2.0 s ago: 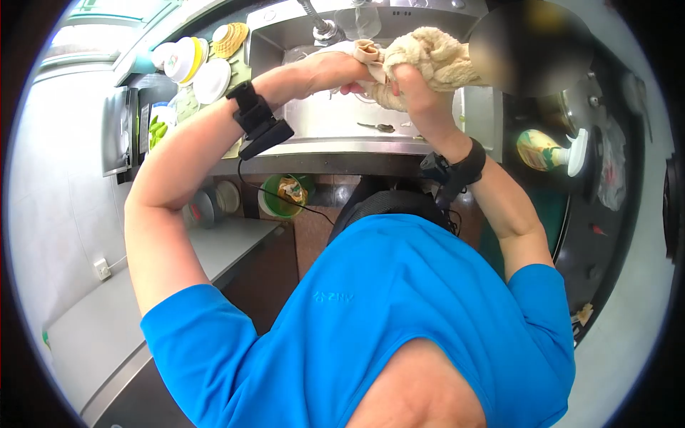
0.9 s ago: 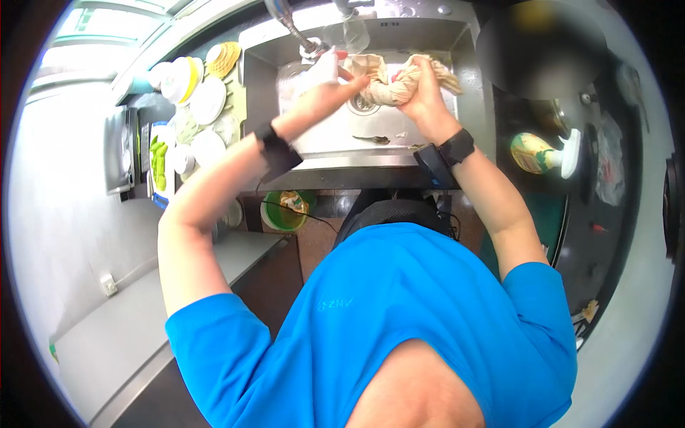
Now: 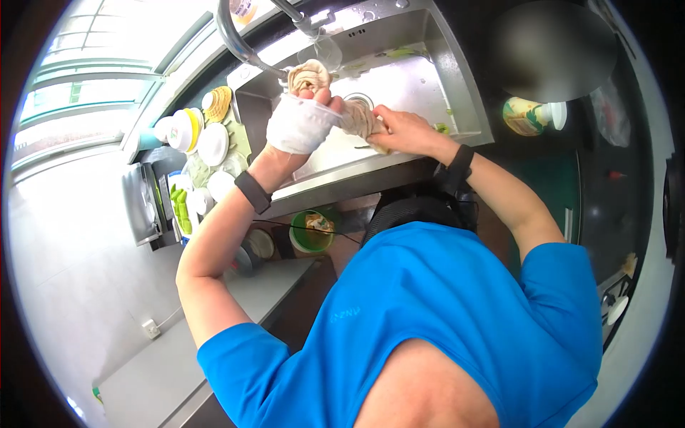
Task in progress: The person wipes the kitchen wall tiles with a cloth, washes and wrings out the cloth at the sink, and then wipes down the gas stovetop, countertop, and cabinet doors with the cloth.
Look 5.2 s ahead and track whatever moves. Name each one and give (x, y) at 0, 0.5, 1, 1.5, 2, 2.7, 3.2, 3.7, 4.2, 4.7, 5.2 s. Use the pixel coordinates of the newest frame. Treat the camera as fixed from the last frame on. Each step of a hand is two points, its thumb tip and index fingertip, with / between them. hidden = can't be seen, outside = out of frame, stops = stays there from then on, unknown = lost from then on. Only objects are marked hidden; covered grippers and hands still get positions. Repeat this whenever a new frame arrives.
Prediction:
beige cloth: (340, 105) (326, 105) (357, 120) (370, 116) (363, 82) (341, 101) (331, 101) (334, 103) (345, 103) (341, 108) (366, 106)
left hand: (325, 116)/(334, 103) (327, 142)/(340, 129) (346, 110)/(341, 101) (348, 128)/(378, 132) (345, 107)/(345, 95) (346, 94)/(346, 102) (343, 95)/(337, 110) (346, 99)/(346, 109) (333, 93)/(336, 89) (323, 100)/(317, 81) (362, 126)/(360, 102)
right hand: (380, 134)/(378, 114) (359, 107)/(341, 100) (367, 65)/(359, 72) (378, 91)/(353, 99) (388, 81)/(377, 85) (352, 65)/(344, 87) (328, 84)/(337, 109) (329, 89)/(339, 113) (378, 79)/(366, 88) (371, 77)/(347, 92) (375, 68)/(367, 77)

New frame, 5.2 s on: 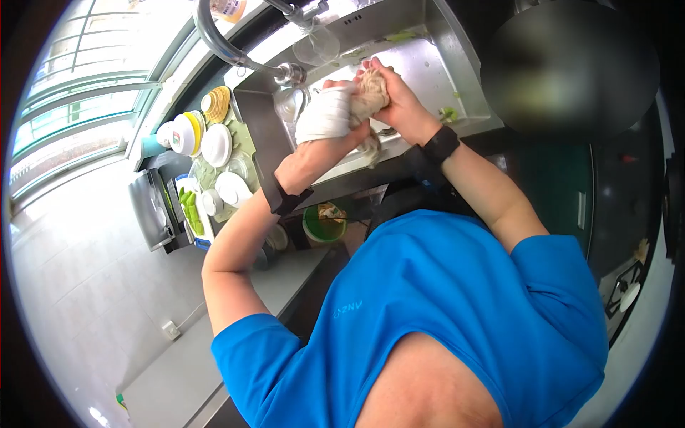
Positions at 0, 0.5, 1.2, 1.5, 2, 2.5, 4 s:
beige cloth: (367, 98) (391, 142) (375, 133) (352, 89) (338, 66) (344, 72) (344, 74)
left hand: (365, 120)/(360, 95) (370, 144)/(373, 110) (365, 138)/(363, 110) (332, 86)/(342, 90) (346, 84)/(341, 78) (342, 91)/(334, 79) (344, 71)/(342, 51)
right hand: (374, 57)/(366, 67) (394, 98)/(366, 106) (394, 114)/(380, 103) (414, 38)/(404, 53) (313, 119)/(336, 133) (298, 156)/(322, 156) (323, 98)/(318, 78)

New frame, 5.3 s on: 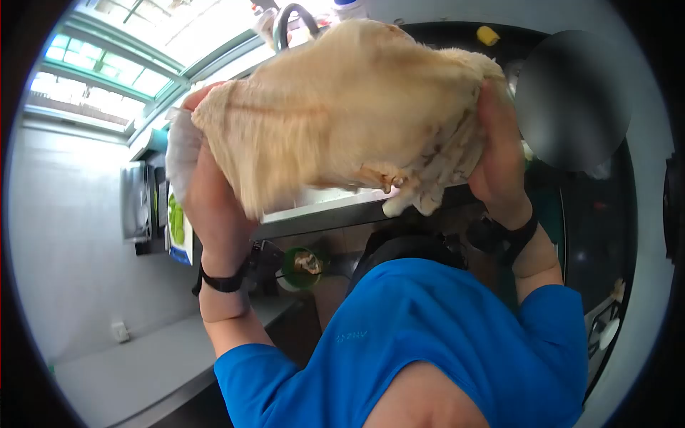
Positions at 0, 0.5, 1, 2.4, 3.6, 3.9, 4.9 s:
beige cloth: (348, 118) (450, 223) (533, 332) (561, 412) (598, 366) (593, 373) (616, 340)
left hand: (247, 129)/(246, 101) (420, 203)/(438, 171) (527, 340)/(537, 329) (612, 340)/(614, 330) (621, 332)/(621, 329) (617, 331)/(616, 329) (628, 289)/(630, 288)
right hand: (484, 80)/(450, 62) (511, 231)/(473, 207) (544, 328)/(538, 315) (564, 406)/(566, 407) (598, 358)/(603, 353) (588, 374)/(590, 370) (622, 331)/(621, 329)

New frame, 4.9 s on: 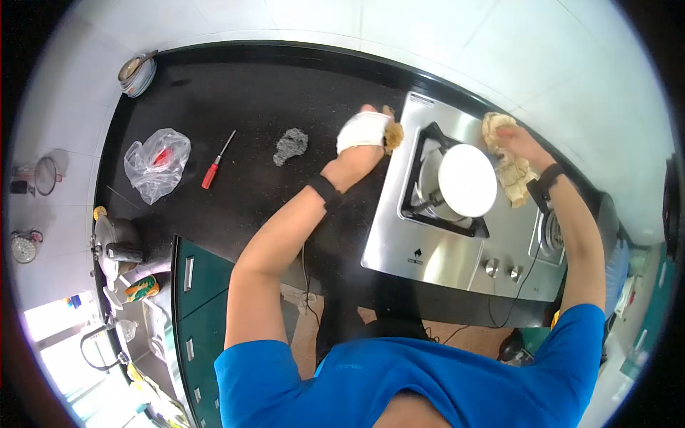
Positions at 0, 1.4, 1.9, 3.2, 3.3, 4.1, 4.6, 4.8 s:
beige cloth: (507, 158) (349, 161) (346, 184) (441, 244) (479, 252) (496, 351) (275, 206) (266, 144)
brown loofah scrubber: (393, 133) (296, 158) (274, 167) (218, 209) (219, 207) (231, 205) (142, 318) (138, 337)
steel wool scourer: (290, 146) hidden hidden hidden hidden hidden hidden (139, 347)
left hand: (383, 126)/(386, 118) (273, 160)/(268, 156) (251, 177)/(247, 172) (197, 240)/(197, 238) (198, 237)/(198, 235) (193, 264)/(192, 257) (119, 339)/(123, 339) (121, 339)/(126, 340)
right hand: (496, 139)/(494, 135) (340, 159)/(330, 148) (347, 193)/(332, 173) (452, 238)/(467, 202) (494, 245)/(513, 204) (543, 367)/(549, 324) (266, 199)/(258, 178) (256, 137)/(250, 117)

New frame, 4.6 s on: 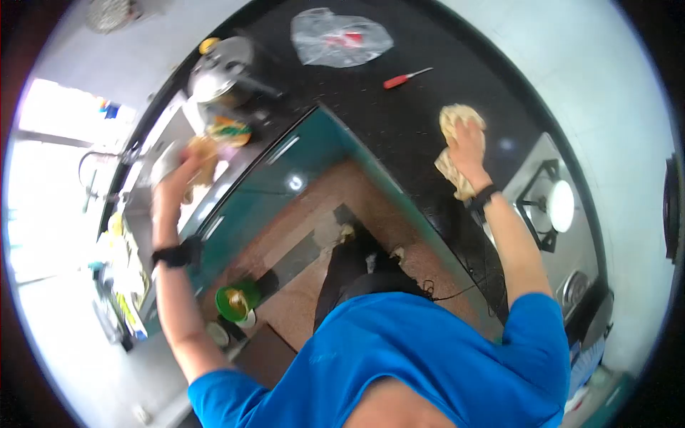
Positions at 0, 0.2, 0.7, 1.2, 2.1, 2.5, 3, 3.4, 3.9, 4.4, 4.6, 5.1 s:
beige cloth: (458, 144) (460, 99) (399, 99) (473, 113) (376, 74) (451, 101) (369, 98) (373, 130) (436, 224) (472, 247) (474, 246) (467, 240)
brown loofah scrubber: (201, 163) (161, 187) (188, 195) stops
steel wool scourer: hidden (170, 198) (192, 193) stops
red-handled screwdriver: (404, 78) (404, 78) (404, 78) (386, 67) (335, 31) stops
clear plastic bag with red item: (340, 39) (340, 39) (340, 39) (340, 39) (312, 12) (313, 20) stops
left hand: (196, 153)/(199, 157) (159, 170)/(162, 175) (307, 114)/(307, 105) (379, 65)/(376, 60) (337, 31)/(335, 28) (348, 58)/(345, 48) (335, 84)/(334, 76) (347, 99)/(348, 91) (424, 153)/(432, 149) (456, 177)/(457, 172) (453, 174)/(452, 168) (192, 132)/(191, 136)
right hand: (455, 135)/(460, 117) (457, 89)/(461, 74) (399, 114)/(398, 96) (476, 98)/(486, 85) (373, 77)/(361, 69) (458, 103)/(448, 87) (368, 95)/(359, 82) (360, 140)/(351, 130) (443, 246)/(439, 231) (472, 263)/(479, 245) (476, 260)/(484, 243) (484, 229)/(486, 211)

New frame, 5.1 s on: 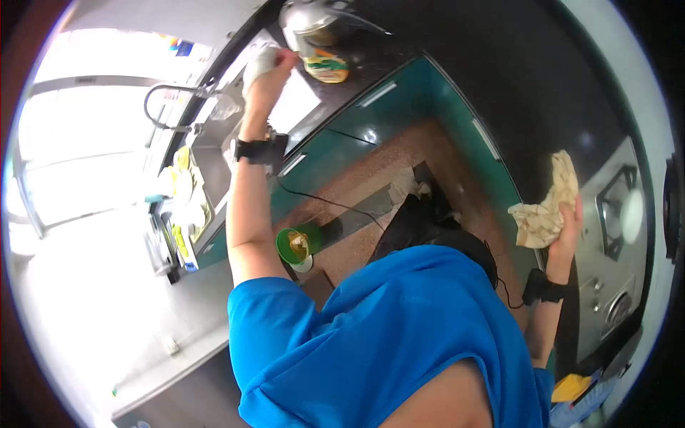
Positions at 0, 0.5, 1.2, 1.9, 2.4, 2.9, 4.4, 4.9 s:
beige cloth: (548, 209) (555, 203) (608, 207) hidden hidden hidden hidden hidden
left hand: (297, 52)/(293, 57) (246, 121)/(248, 119) (626, 224)/(643, 172) unknown
right hand: (565, 201)/(568, 185) (579, 192)/(580, 172) (645, 200)/(640, 171) unknown

